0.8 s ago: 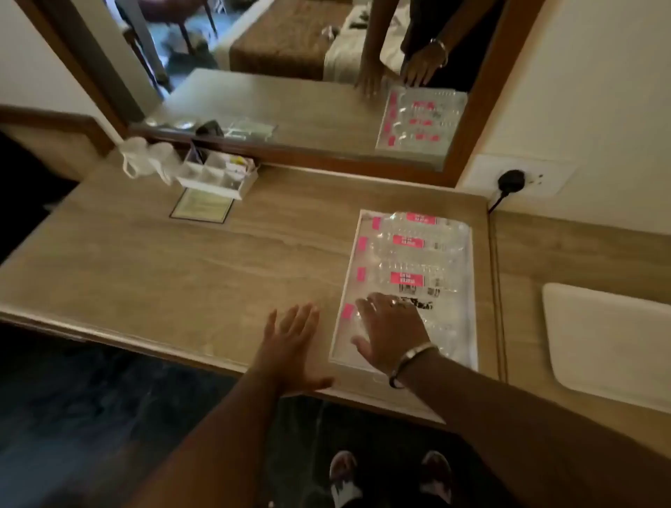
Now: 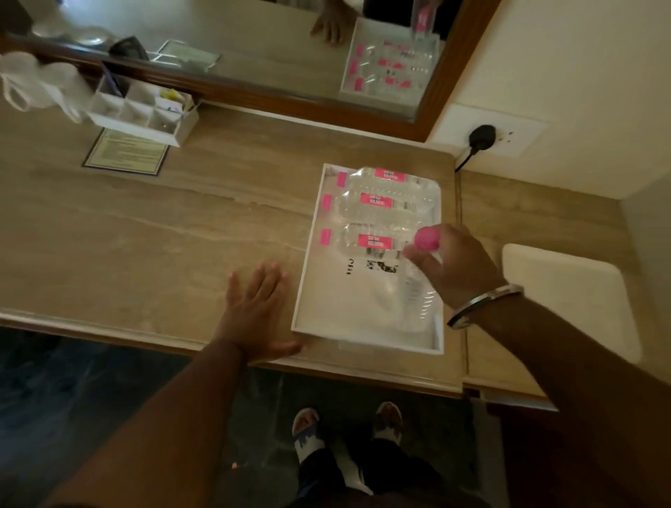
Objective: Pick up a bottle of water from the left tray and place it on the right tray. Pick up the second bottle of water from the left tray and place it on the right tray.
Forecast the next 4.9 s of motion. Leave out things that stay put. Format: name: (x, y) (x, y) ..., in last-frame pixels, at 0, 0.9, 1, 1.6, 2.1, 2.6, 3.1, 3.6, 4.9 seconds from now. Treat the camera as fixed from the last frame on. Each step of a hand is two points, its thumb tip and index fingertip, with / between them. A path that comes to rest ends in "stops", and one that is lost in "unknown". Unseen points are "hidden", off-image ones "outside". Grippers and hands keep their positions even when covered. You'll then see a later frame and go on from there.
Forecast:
clear water bottle with pink cap: (419, 281) (616, 266) (625, 270) (600, 268) stops
clear water bottle with pink cap: (375, 243) (375, 243) (375, 243) (375, 243) (375, 243) (375, 243) (375, 243) (382, 250) outside
left hand: (304, 344)/(283, 271) (539, 348)/(497, 273) (554, 354)/(514, 282) (559, 352)/(500, 285) (554, 355)/(495, 287) (518, 337)/(492, 260) (303, 339)/(269, 251) (306, 337)/(282, 259) (570, 400)/(527, 307)
right hand: (402, 248)/(413, 242) (648, 218)/(663, 226) (659, 225)/outside (633, 236)/(645, 261) (634, 232)/(644, 257) (600, 227)/(608, 187) (348, 254)/(349, 203) (333, 247)/(334, 234) outside

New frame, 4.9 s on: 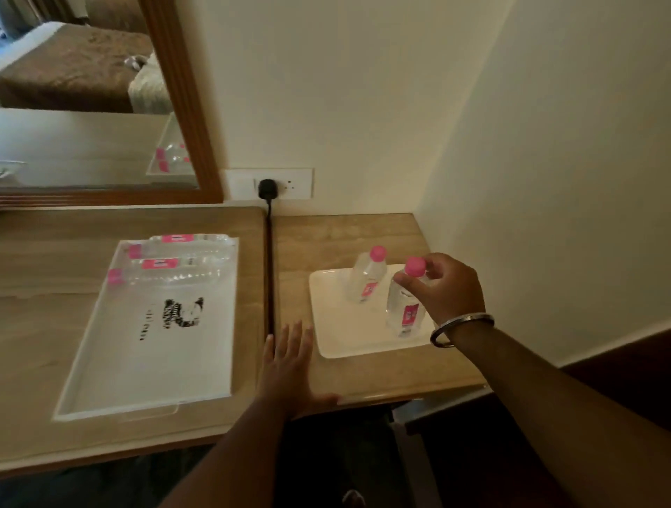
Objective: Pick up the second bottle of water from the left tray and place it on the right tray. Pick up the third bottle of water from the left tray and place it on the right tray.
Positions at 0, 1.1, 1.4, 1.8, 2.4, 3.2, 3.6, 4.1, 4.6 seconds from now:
clear water bottle with pink cap: (406, 300) (401, 270) (400, 275) (402, 268) stops
clear water bottle with pink cap: (166, 270) (166, 270) (166, 270) (166, 270) (166, 270) (184, 284) (293, 304) (398, 305) (379, 303)
left hand: (344, 397)/(307, 323) (360, 372)/(310, 315) (348, 375)/(304, 314) (259, 357)/(225, 298) (77, 421)/(65, 346) (68, 433)/(71, 357) (133, 385)/(104, 318) (354, 379)/(304, 324) (353, 374)/(307, 330)
right hand: (394, 274)/(411, 265) (398, 253)/(415, 247) (399, 262)/(414, 251) (305, 346)/(327, 311) (129, 300)/(123, 260) (168, 250)/(197, 251) (280, 272)/(307, 273) (389, 285)/(408, 278) (369, 282)/(391, 280)

